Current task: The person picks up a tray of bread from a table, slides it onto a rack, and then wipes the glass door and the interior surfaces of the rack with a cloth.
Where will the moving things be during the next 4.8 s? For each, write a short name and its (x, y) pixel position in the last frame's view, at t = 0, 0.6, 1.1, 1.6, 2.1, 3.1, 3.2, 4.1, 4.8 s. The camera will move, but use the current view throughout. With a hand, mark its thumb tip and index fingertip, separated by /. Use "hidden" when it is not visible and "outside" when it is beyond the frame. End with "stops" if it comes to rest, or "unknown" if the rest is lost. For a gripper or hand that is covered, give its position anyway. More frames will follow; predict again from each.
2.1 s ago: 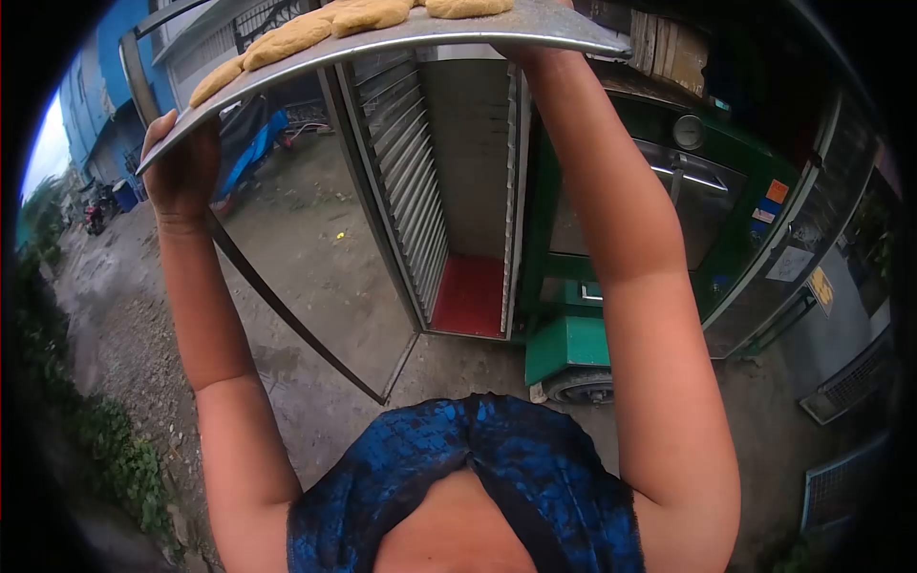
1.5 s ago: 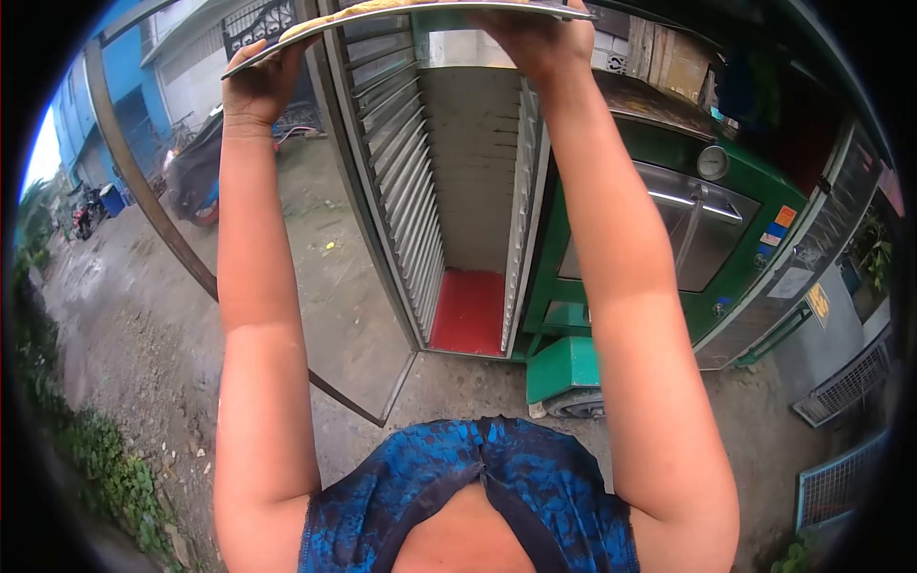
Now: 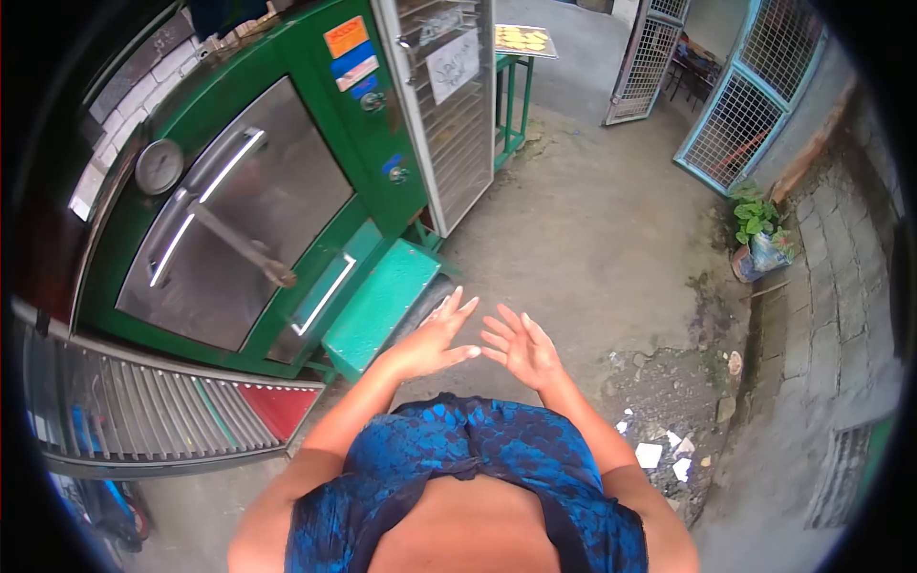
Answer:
metal tray of bread rolls: (523, 40) (523, 40) (523, 40) (510, 35) (509, 35) (515, 20) (521, 15) (623, 54) (535, 200)
left hand: (476, 353)/(474, 302) (566, 180)/(560, 166) (557, 64)/(542, 63) (539, 47)/(520, 61) (535, 44)/(526, 55) (545, 30)/(520, 31) (552, 28)/(526, 28) (635, 92)/(601, 83) (566, 336)/(490, 286)
right hand: (527, 315)/(498, 309) (602, 182)/(577, 183) (597, 67)/(587, 69) (542, 33)/(541, 32) (533, 29)/(536, 35) (547, 20)/(531, 20) (556, 19)/(540, 16) (695, 107)/(678, 99) (670, 234)/(632, 205)

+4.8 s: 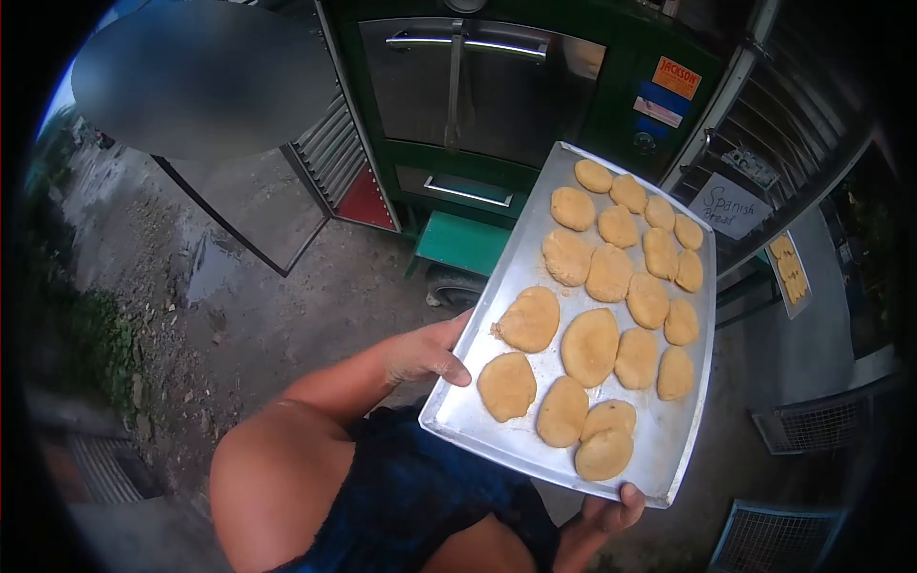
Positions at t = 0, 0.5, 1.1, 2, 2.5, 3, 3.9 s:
metal tray of bread rolls: (602, 315) (230, 132) (213, 71) outside outside hidden hidden
left hand: (470, 387)/(511, 312) (181, 224)/(234, 179) (137, 132)/(165, 102) (181, 33)/(204, 19) outside (377, 88)/(378, 41) (768, 388)/(761, 404)
right hand: (629, 491)/(653, 442) (294, 307)/(347, 261) (191, 109)/(209, 87) outside (258, 66)/(312, 37) (390, 222)/(446, 217) (621, 417)/(629, 416)

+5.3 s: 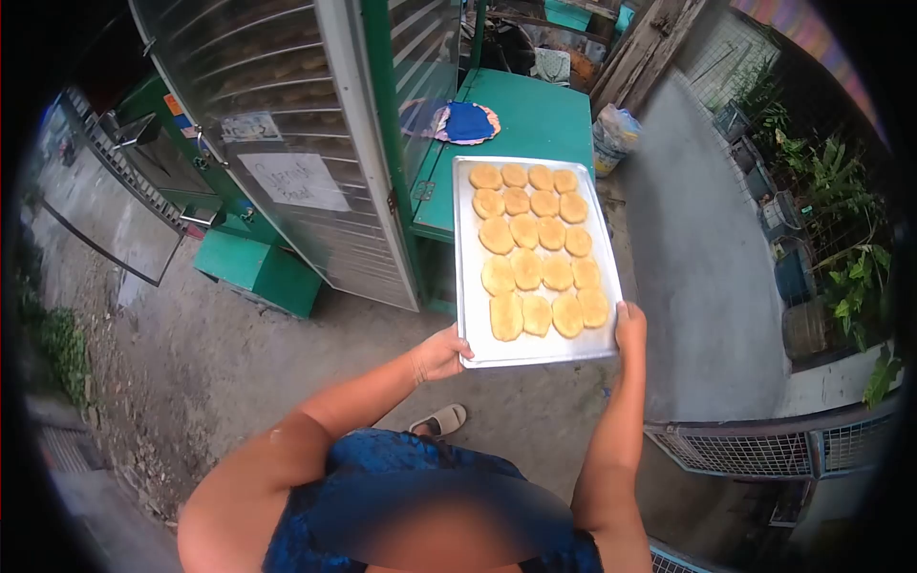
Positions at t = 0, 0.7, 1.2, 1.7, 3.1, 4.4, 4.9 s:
metal tray of bread rolls: (533, 258) (195, 468) (110, 344) (76, 286) (67, 178) hidden hidden
left hand: (470, 358)/(489, 320) (191, 474)/(217, 439) (114, 418)/(122, 377) (69, 360)/(75, 337) (54, 202)/(61, 187) (71, 180)/(77, 165) (131, 321)/(145, 315)
right hand: (621, 302)/(619, 306) (353, 543)/(357, 535) (176, 371)/(183, 369) (102, 266)/(107, 267) (55, 194)/(63, 182) (75, 210)/(74, 193) (167, 315)/(174, 300)

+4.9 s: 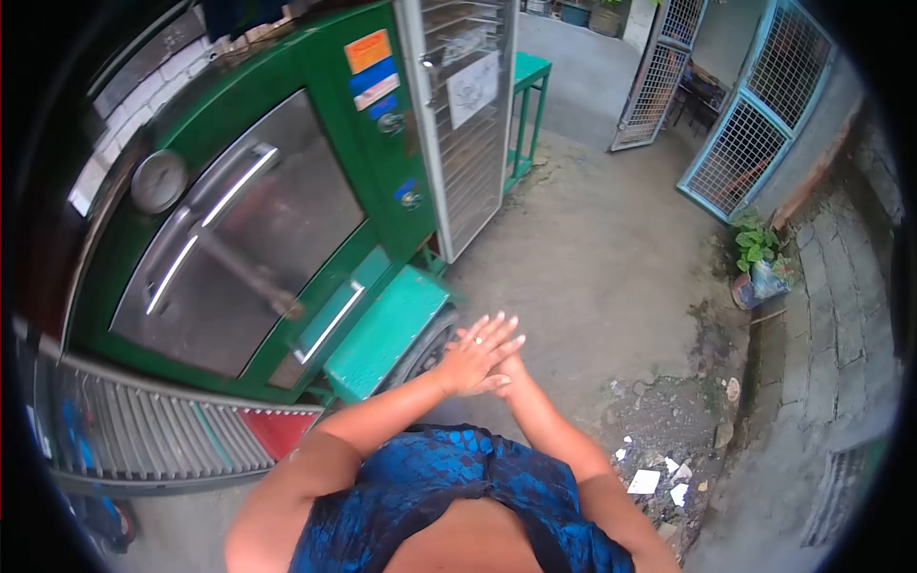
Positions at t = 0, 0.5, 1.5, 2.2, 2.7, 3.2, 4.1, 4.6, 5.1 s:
blue and floral cloth: hidden hidden hidden (524, 192) (318, 471) hidden hidden (100, 509) hidden
metal-framed glass door: (123, 555) (123, 555) (123, 555) (123, 555) (123, 555) (123, 555) hidden hidden outside
left hand: (504, 381)/(508, 329) (544, 229)/(539, 223) (545, 143)/(528, 152) (535, 220)/(484, 228) (368, 453)/(314, 471) unknown
right hand: (495, 326)/(467, 327) (580, 141)/(569, 143) (454, 84)/(453, 83) (537, 171)/(500, 181) (358, 477)/(330, 482) unknown

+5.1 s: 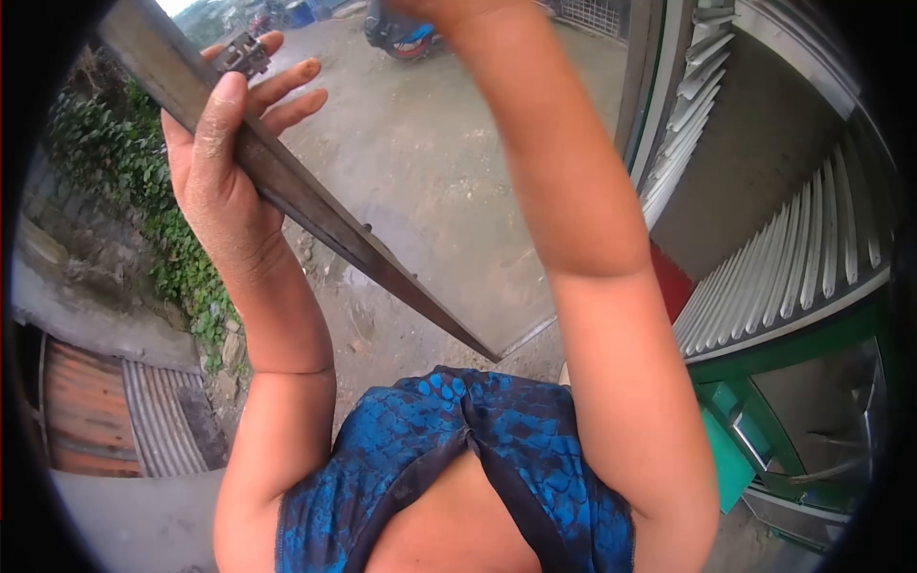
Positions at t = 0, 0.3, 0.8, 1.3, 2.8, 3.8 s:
blue and floral cloth: (408, 11) (470, 288) (520, 211) (512, 247) (567, 256) (453, 232)
metal-framed glass door: (437, 158) (428, 167) (419, 175) (422, 155) (422, 120) (457, 138)
left hand: (231, 77)/(232, 43) (228, 78)/(241, 44) (214, 78)/(234, 42) (220, 82)/(228, 41) (198, 107)/(214, 56) (181, 113)/(224, 38)

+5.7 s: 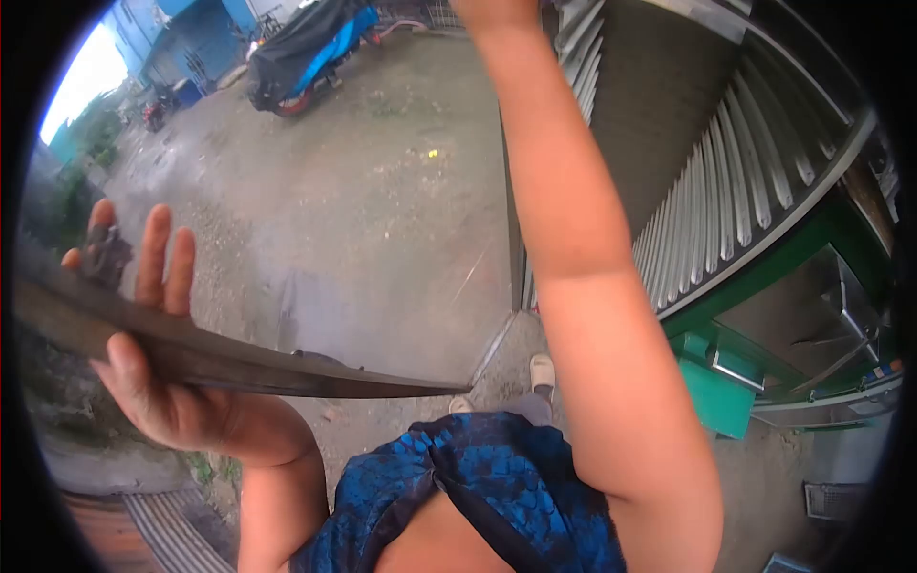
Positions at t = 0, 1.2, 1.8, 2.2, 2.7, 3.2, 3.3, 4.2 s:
blue and floral cloth: hidden (444, 222) (439, 289) (473, 331) (403, 376) (499, 272) (492, 158) (581, 198)
metal-framed glass door: hidden (417, 268) (397, 287) (403, 280) (403, 265) (365, 162) (355, 157) (354, 173)

